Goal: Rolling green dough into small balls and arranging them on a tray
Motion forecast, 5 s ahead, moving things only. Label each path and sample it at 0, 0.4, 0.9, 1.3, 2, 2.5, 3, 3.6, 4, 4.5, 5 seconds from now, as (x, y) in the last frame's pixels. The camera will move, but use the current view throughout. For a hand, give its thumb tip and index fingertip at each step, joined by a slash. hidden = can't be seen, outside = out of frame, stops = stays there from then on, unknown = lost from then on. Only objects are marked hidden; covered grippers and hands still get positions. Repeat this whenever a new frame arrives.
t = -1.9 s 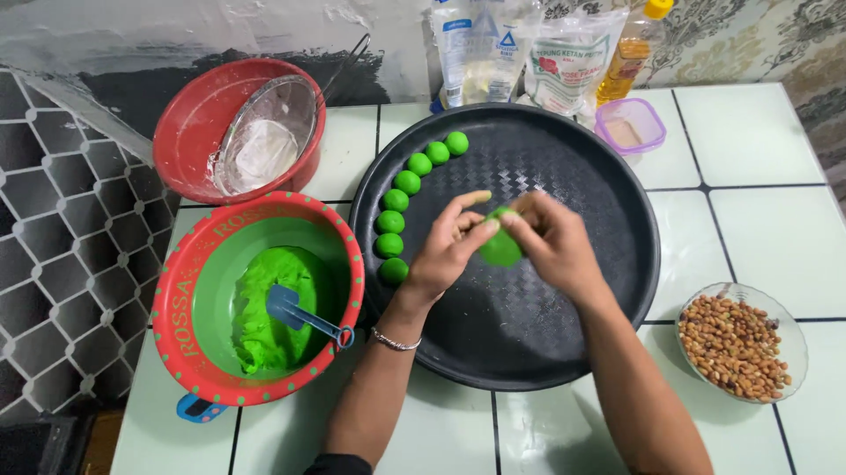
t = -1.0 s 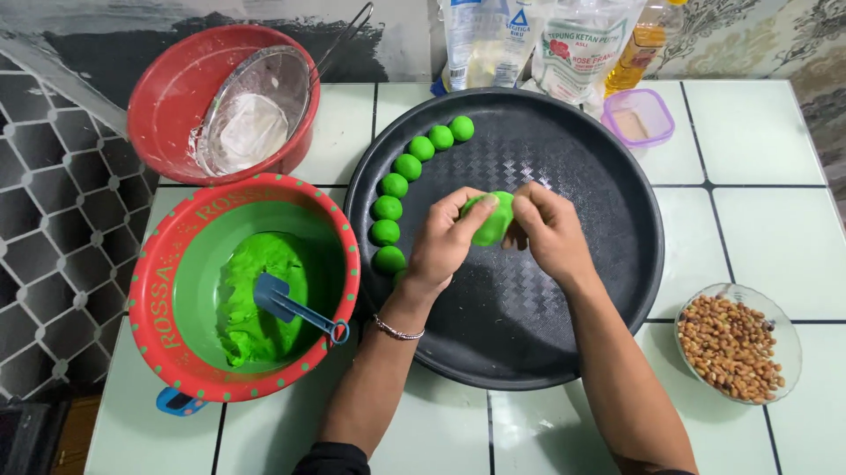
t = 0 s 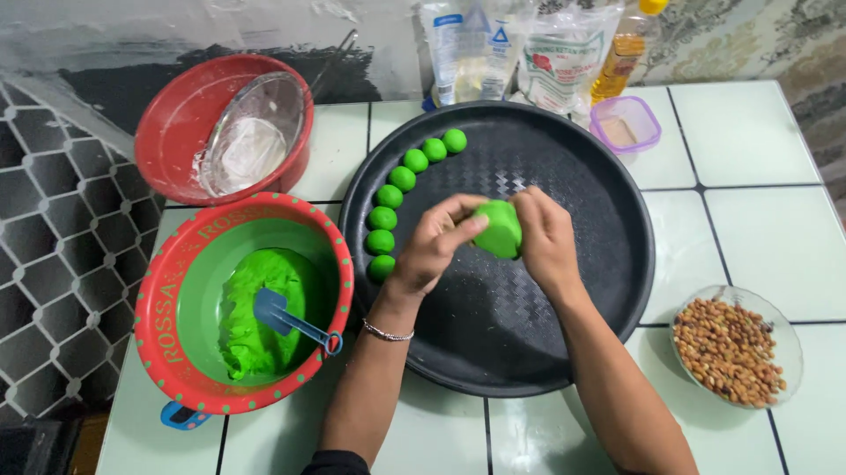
piece of green dough: (498, 228) (484, 257) (494, 254) (489, 256) (497, 265) (494, 273) (499, 261) (496, 265) stops
left hand: (485, 220)/(488, 205) (478, 253)/(476, 220) (488, 254)/(489, 248) (484, 248)/(490, 249) (487, 249)/(494, 250) (487, 255)/(492, 239) (487, 252)/(478, 223) (490, 254)/(483, 224) (489, 257)/(489, 241) (488, 253)/(486, 233) (486, 253)/(489, 249)
right hand: (518, 199)/(500, 221) (493, 236)/(492, 241) (510, 242)/(501, 244) (499, 247)/(502, 265) (506, 241)/(507, 252) (505, 246)/(503, 259) (513, 238)/(506, 239) (503, 243)/(502, 252) (511, 241)/(506, 242) (499, 245)/(496, 250) (508, 243)/(502, 252)

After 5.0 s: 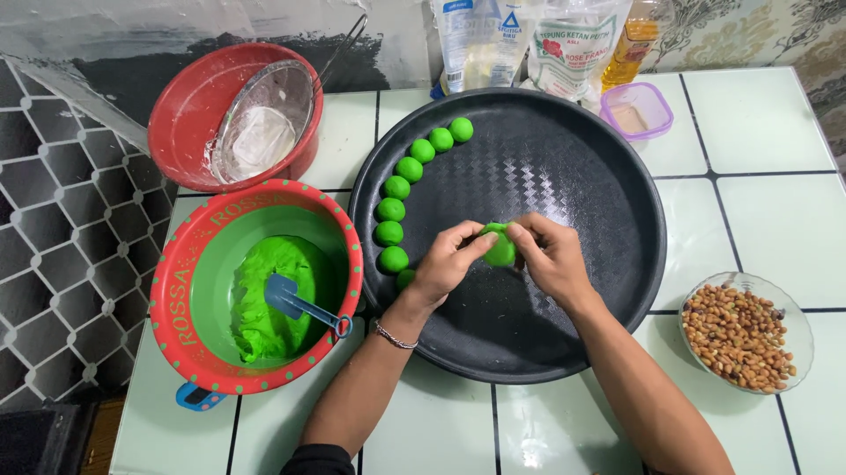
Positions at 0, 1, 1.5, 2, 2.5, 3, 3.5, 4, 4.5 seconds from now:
left hand: (493, 237)/(495, 233) (492, 235)/(496, 221) (487, 233)/(493, 224) (484, 230)/(486, 226) (486, 233)/(491, 234) (493, 236)/(497, 236) (481, 228)/(477, 226) (494, 236)/(494, 225) (498, 241)/(505, 230)
right hand: (515, 227)/(508, 236) (520, 220)/(511, 230) (510, 227)/(504, 214) (508, 226)/(500, 229) (503, 234)/(497, 233) (517, 223)/(509, 231) (503, 235)/(494, 234) (506, 232)/(500, 223) (521, 222)/(515, 215)

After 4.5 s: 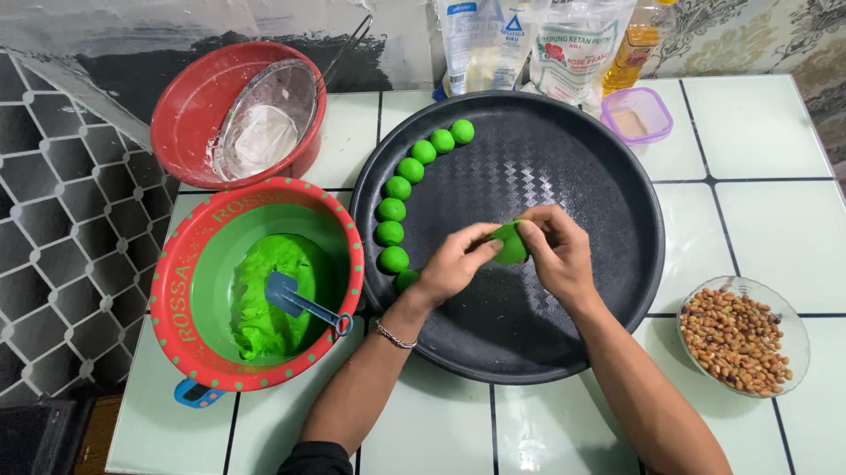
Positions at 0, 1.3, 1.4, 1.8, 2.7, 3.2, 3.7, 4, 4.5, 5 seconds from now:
piece of green dough: (510, 243) (496, 245) (503, 246) (498, 244) (493, 246) (496, 248) (499, 236) (500, 242) (494, 248) (500, 240)
left hand: (499, 242)/(506, 231) (490, 233)/(496, 234) (486, 231)/(495, 232) (493, 232)/(494, 217) (491, 233)/(496, 219) (494, 231)/(501, 230) (486, 231)/(491, 212) (497, 237)/(492, 208) (487, 233)/(490, 226) (492, 235)/(481, 204)
right hand: (523, 223)/(517, 216) (508, 238)/(505, 235) (509, 237)/(509, 240) (510, 233)/(505, 241) (509, 232)/(501, 227) (509, 232)/(504, 225) (513, 227)/(506, 225) (513, 230)/(509, 225) (509, 237)/(502, 226) (516, 227)/(513, 220)

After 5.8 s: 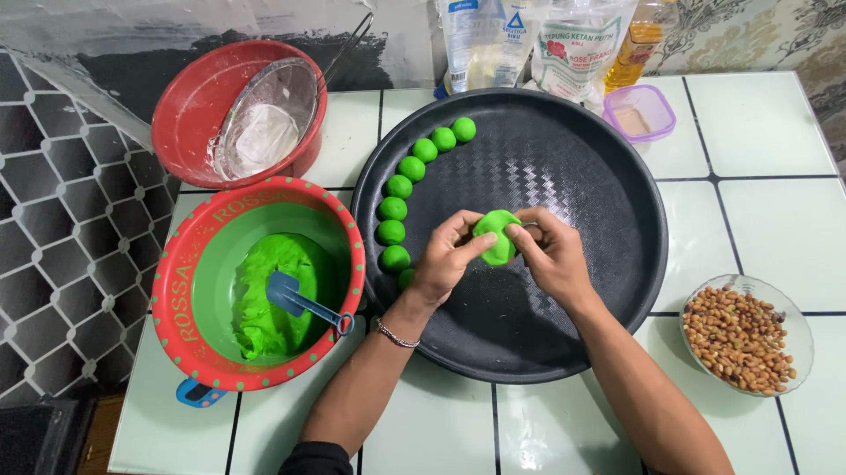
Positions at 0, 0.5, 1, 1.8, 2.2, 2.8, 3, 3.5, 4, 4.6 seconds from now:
left hand: (494, 236)/(494, 225) (499, 243)/(488, 206) (491, 233)/(496, 222) (490, 232)/(487, 216) (485, 222)/(483, 209) (499, 238)/(501, 234) (494, 230)/(496, 222) (503, 241)/(506, 224) (496, 233)/(496, 218) (493, 233)/(498, 226)
right hand: (512, 227)/(505, 216) (516, 228)/(513, 208) (513, 229)/(515, 206) (508, 232)/(512, 220) (520, 224)/(514, 213) (507, 228)/(500, 235) (512, 225)/(507, 231) (525, 220)/(509, 219) (511, 228)/(510, 231) (513, 228)/(508, 225)

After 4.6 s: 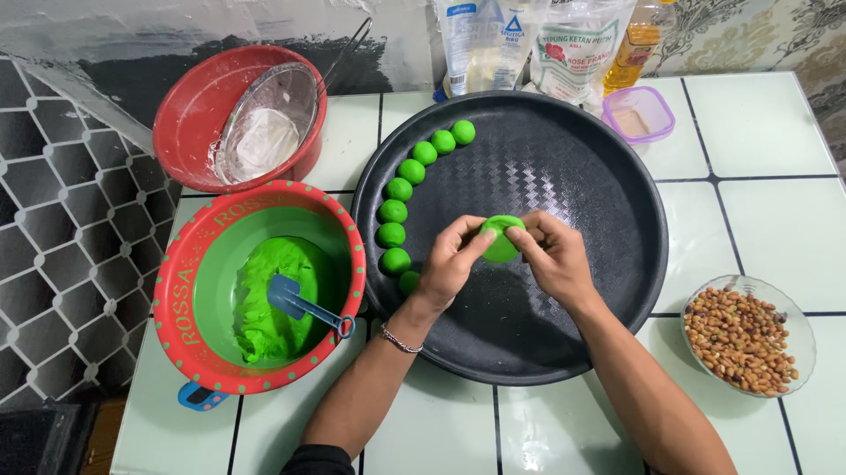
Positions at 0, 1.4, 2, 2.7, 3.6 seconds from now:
left hand: (493, 234)/(499, 228) (488, 232)/(493, 225) (495, 236)/(492, 217) (494, 240)/(472, 193) (502, 247)/(483, 200)

